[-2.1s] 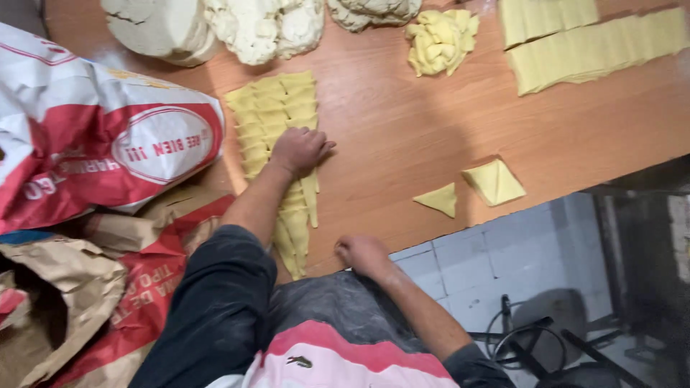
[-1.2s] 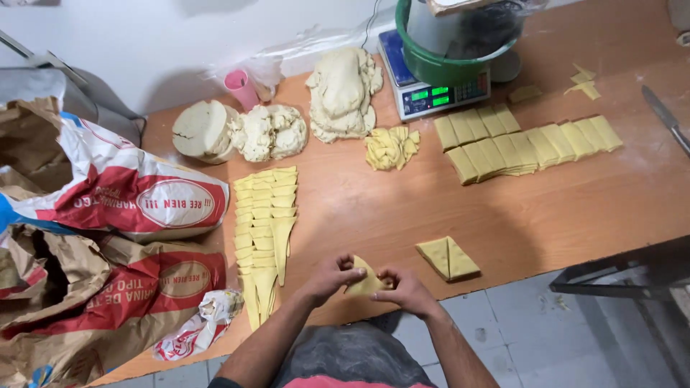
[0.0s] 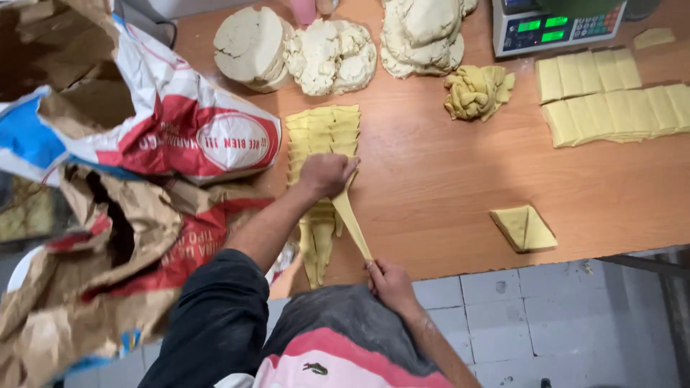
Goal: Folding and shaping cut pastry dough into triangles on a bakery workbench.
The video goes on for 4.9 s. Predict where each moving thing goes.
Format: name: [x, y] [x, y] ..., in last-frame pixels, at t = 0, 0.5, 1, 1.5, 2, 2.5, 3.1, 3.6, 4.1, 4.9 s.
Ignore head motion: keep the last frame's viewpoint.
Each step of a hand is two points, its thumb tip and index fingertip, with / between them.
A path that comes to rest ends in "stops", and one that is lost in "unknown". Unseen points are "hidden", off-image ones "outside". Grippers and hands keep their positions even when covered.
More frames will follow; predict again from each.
dough triangle: [345, 210] [330, 208] [333, 202] [337, 196] [337, 196] [337, 196] hidden hidden hidden hidden
dough triangle: hidden hidden hidden [503, 222] [479, 263] [418, 255] [347, 250] [335, 223] [351, 229] [375, 237]
left hand: [358, 160]/[342, 173] [354, 172]/[341, 174] [380, 208]/[378, 199] [480, 265]/[487, 237] [476, 236]/[475, 243] [410, 219]/[407, 228] [345, 200]/[336, 218] [362, 183]/[350, 181] [397, 231]/[380, 227] [364, 230]/[363, 213]
right hand: [369, 263]/[366, 272] [330, 267]/[328, 279] [507, 219]/[512, 201] [510, 233]/[509, 227] [491, 236]/[476, 245] [423, 221]/[420, 238] [355, 276]/[361, 281] [339, 289]/[336, 304] [378, 288]/[382, 283] [398, 253]/[404, 253]

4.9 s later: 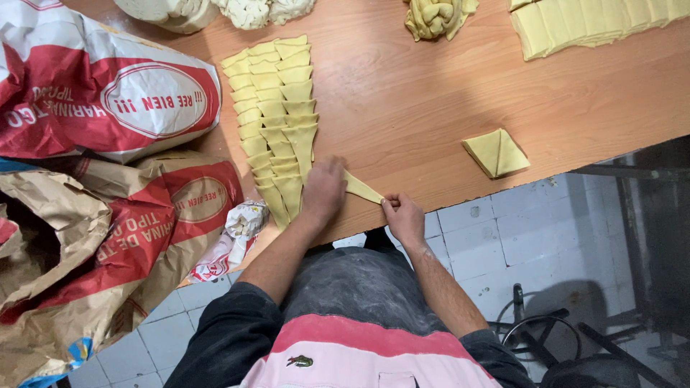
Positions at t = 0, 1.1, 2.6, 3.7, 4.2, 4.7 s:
dough triangle: [359, 188] [348, 177] [347, 91] [329, 66] stops
dough triangle: hidden hidden hidden [470, 156] [489, 160] [439, 175]
stack of cut dough triangles: [496, 152] [496, 152] [496, 152] [476, 165] [485, 158] [494, 151]
left hand: [346, 182]/[343, 163] [377, 232]/[388, 199] [341, 56]/[343, 53] [420, 192]/[421, 178] [488, 176]/[483, 168] [424, 139]/[422, 160]
right hand: [383, 200]/[389, 199] [393, 210]/[402, 212] [455, 277]/[472, 264] [475, 158]/[477, 144] [504, 166]/[501, 159] [445, 162]/[443, 169]

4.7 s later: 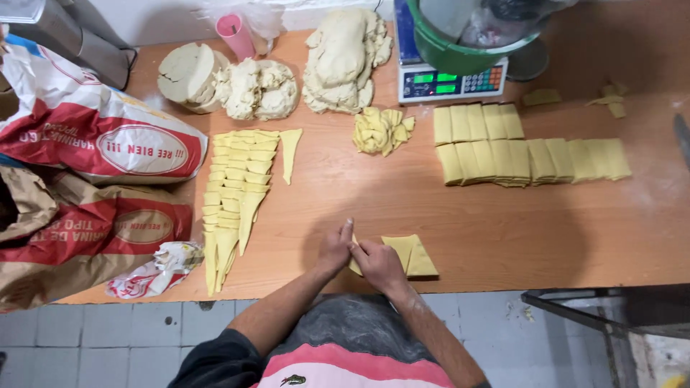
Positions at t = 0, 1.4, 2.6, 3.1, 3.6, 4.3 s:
dough triangle: [355, 257] [282, 153] [301, 137] [301, 137] [301, 137] hidden
dough triangle: hidden hidden [407, 256] [354, 228] [290, 178] [275, 149]
left hand: [352, 222]/[353, 241] [305, 120]/[299, 120] [405, 257]/[406, 251] [348, 198]/[350, 223] [292, 133]/[290, 148] [311, 117]/[303, 114]
right hand: [353, 244]/[359, 252] [328, 215]/[331, 211] [412, 252]/[411, 250] [351, 229]/[352, 242] [308, 213]/[310, 222] [297, 223]/[301, 229]

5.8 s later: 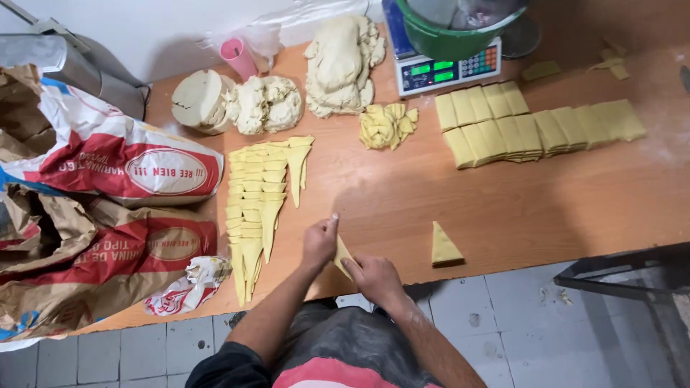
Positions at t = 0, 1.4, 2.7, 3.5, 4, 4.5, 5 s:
dough triangle: [343, 257] [294, 182] [306, 166] [306, 166] hidden hidden hidden
dough triangle: hidden hidden [402, 259] [318, 235] [310, 204] [293, 201] [305, 179]
stack of cut dough triangles: [444, 247] [447, 237] [462, 244] stops
left hand: [336, 215]/[335, 238] [305, 150]/[296, 143] [405, 243]/[408, 245] [315, 190]/[305, 205] [324, 158]/[314, 158] [312, 150]/[308, 144] [365, 271]/[363, 262]
right hand: [345, 261]/[355, 270] [426, 246]/[438, 239] [415, 235]/[404, 243] [327, 261]/[330, 270] [300, 242]/[297, 255] [360, 262]/[366, 261] [458, 258]/[461, 254]

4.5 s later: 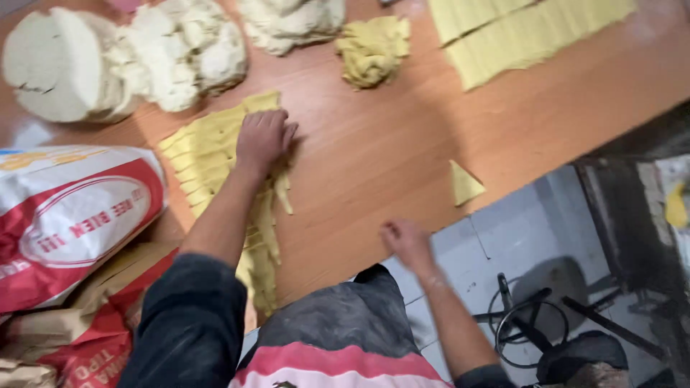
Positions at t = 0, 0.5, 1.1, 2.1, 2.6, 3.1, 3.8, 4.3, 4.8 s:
dough triangle: [280, 185] [283, 155] [283, 155] hidden hidden hidden hidden hidden hidden
dough triangle: hidden [459, 185] [462, 197] [329, 199] [301, 179] [297, 183] [297, 161] stops
dough triangle: hidden hidden hidden hidden hidden hidden [483, 180] [479, 176] [449, 177]
left hand: [296, 126]/[286, 118] [389, 237]/[382, 227] [464, 191]/[463, 193] [311, 151]/[304, 166] [317, 129]/[302, 132] [317, 132]/[302, 124] [446, 208]/[435, 198] [454, 205]/[443, 197] [432, 178]/[428, 175]
right hand: [383, 230]/[385, 226] [467, 194]/[468, 189] [491, 169]/[480, 168] [358, 221]/[362, 228] [317, 231]/[316, 241] [447, 199]/[451, 192] [477, 162]/[480, 157] [475, 177]/[475, 171] [453, 177]/[453, 170]

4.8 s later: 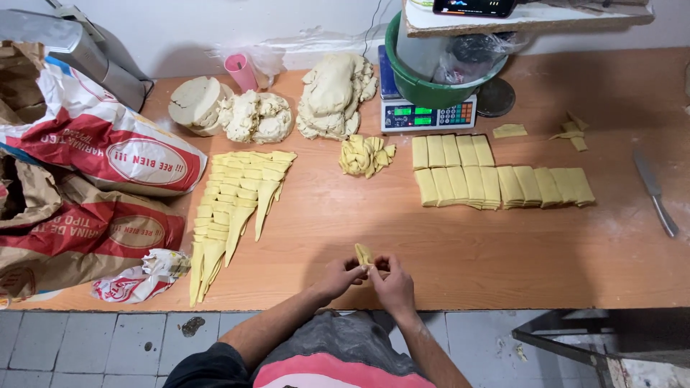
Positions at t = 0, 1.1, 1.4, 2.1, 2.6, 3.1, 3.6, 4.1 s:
dough triangle: [363, 258] [327, 282] [319, 278] [245, 226] [258, 219] [256, 215] [264, 201] [264, 201]
dough triangle: hidden [407, 264] [407, 264] [407, 264] [407, 264] [407, 264] [360, 244] [345, 269]
left hand: [365, 265]/[367, 265] [321, 267]/[327, 274] [321, 256]/[327, 268] [255, 198]/[253, 208] [287, 196]/[279, 196] [283, 194]/[273, 185] [343, 255]/[343, 231] [346, 237]/[348, 259]
right hand: [372, 264]/[379, 262] [338, 261]/[326, 278] [325, 251]/[318, 272] [253, 258]/[252, 274] [246, 269]/[240, 279] [382, 266]/[385, 249] [361, 254]/[369, 247] [355, 249]/[345, 266]

